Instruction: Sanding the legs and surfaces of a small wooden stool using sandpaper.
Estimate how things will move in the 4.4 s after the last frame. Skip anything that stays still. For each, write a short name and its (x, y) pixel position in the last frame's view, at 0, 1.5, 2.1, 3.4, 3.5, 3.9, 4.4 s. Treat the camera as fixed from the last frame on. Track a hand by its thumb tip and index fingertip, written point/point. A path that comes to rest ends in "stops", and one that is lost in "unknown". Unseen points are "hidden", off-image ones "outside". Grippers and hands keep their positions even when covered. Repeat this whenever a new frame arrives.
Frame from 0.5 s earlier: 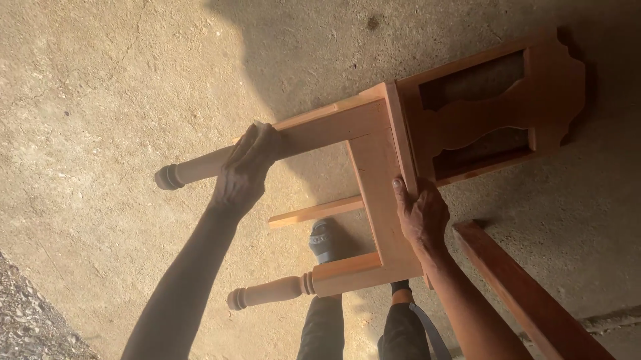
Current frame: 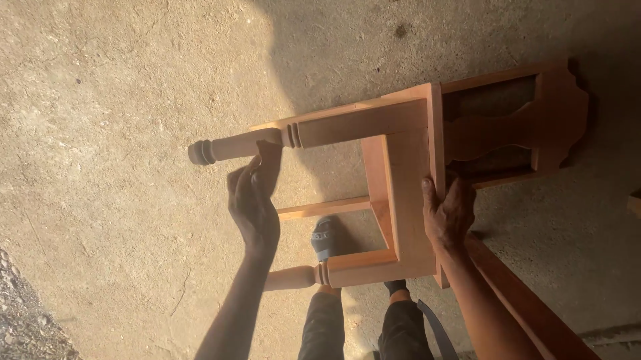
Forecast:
small wooden chair: (406, 180) (385, 191) (395, 196) (392, 192) (394, 191) (392, 194) (392, 181)
folded piece of sandpaper: (266, 165) (327, 118) (293, 135) (365, 141) (326, 137) (308, 136) (318, 127)
left hand: (262, 177)/(259, 158) (266, 253)/(268, 259) stops
right hand: (425, 184)/(445, 183) (326, 130)/(312, 126) (291, 134)/(280, 129) (356, 145)/(344, 145) (321, 148)/(305, 142) (310, 142)/(292, 138) (326, 139)/(305, 127)

